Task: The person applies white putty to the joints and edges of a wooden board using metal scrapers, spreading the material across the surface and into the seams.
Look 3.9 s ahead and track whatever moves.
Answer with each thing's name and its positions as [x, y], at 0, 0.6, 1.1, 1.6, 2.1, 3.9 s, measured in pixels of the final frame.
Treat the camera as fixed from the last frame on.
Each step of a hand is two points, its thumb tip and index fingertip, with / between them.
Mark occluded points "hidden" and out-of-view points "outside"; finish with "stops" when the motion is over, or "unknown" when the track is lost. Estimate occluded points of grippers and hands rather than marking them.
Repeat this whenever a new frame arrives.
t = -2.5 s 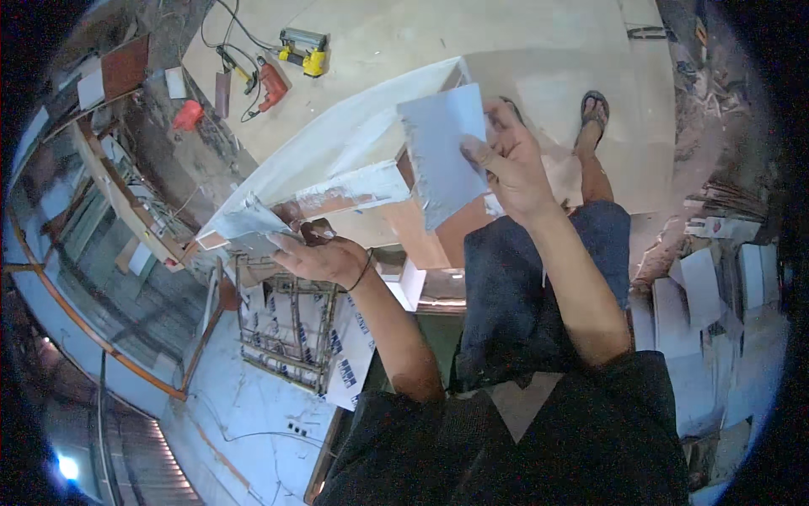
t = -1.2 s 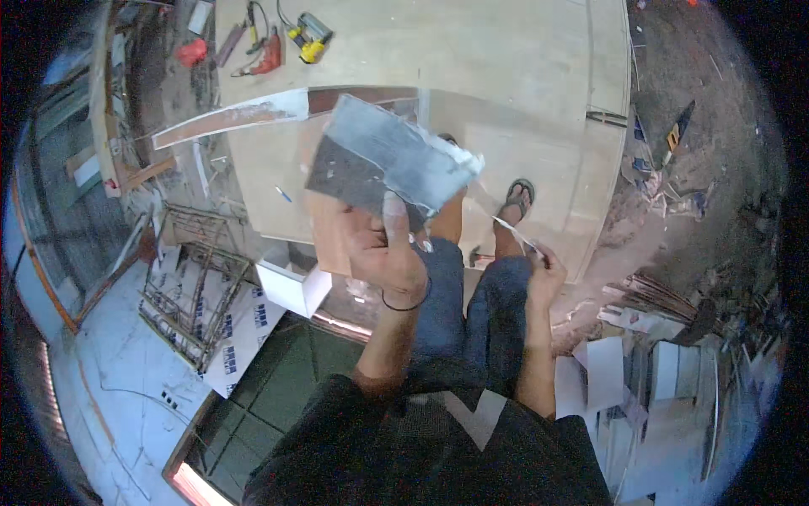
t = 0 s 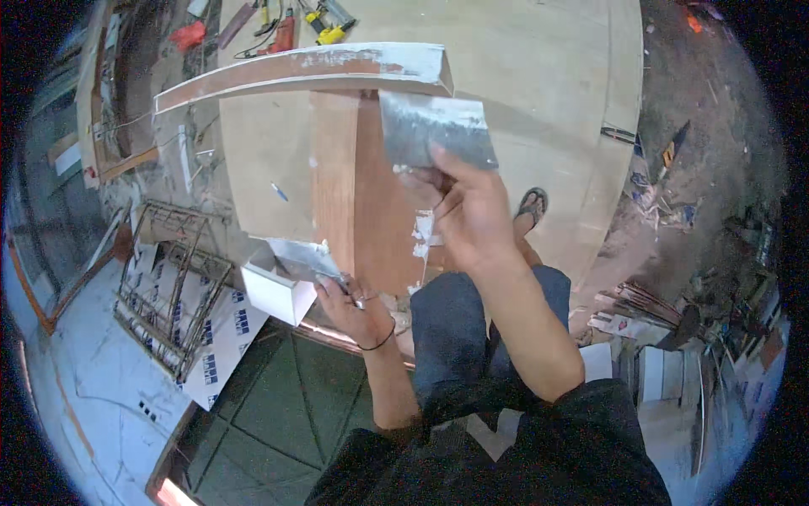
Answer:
dark metal scraper with putty: [303, 259] [375, 167] [482, 148] [429, 159] [361, 211] [338, 233]
white-backed scraper: [436, 133] [570, 216] [541, 207] [537, 229] [472, 153] [401, 145]
left hand: [323, 278]/[330, 276] [371, 199]/[337, 179] [467, 164]/[458, 134] [418, 186]/[391, 160] [359, 233]/[352, 227] [347, 248]/[327, 237]
right hand: [442, 147]/[431, 135] [552, 232]/[553, 216] [564, 227]/[563, 191] [540, 249]/[539, 230] [478, 174]/[490, 141] [427, 170]/[429, 128]

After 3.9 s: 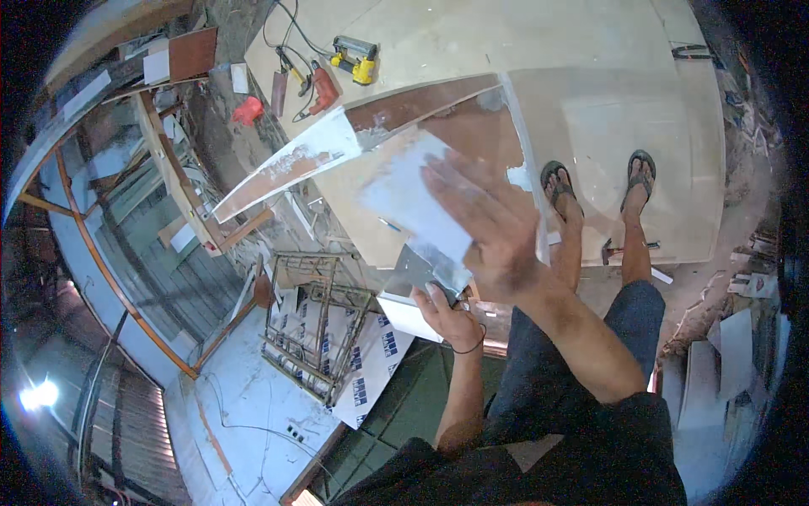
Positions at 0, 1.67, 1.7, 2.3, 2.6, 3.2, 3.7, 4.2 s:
dark metal scraper with putty: [427, 272] [426, 247] [429, 244] [476, 233] [472, 229] [427, 212] [432, 252] [436, 249]
white-backed scraper: [417, 196] [521, 204] [520, 206] [516, 214] [518, 237] [524, 275] [418, 147] [442, 141]
left hand: [439, 286]/[418, 278] [425, 270]/[406, 261] [423, 269]/[405, 260] [456, 244]/[448, 226] [449, 241]/[444, 223] [408, 228]/[404, 211] [415, 267]/[412, 254] [416, 265]/[414, 252]
right hand: [466, 208]/[437, 167] [522, 232]/[508, 202] [532, 229]/[522, 199] [554, 222]/[529, 199] [558, 246]/[534, 225] [564, 278]/[534, 261] [466, 167]/[439, 130] [473, 170]/[459, 127]

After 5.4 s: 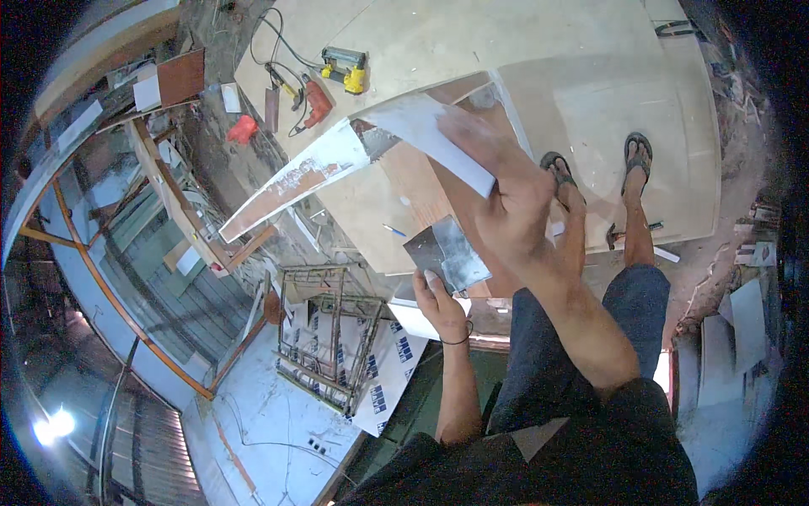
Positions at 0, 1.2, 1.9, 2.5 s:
white-backed scraper: [427, 139] [459, 140] [443, 144] [450, 139]
right hand: [462, 158]/[450, 125] [488, 157]/[469, 127] [466, 166]/[447, 140] [480, 161]/[464, 128]

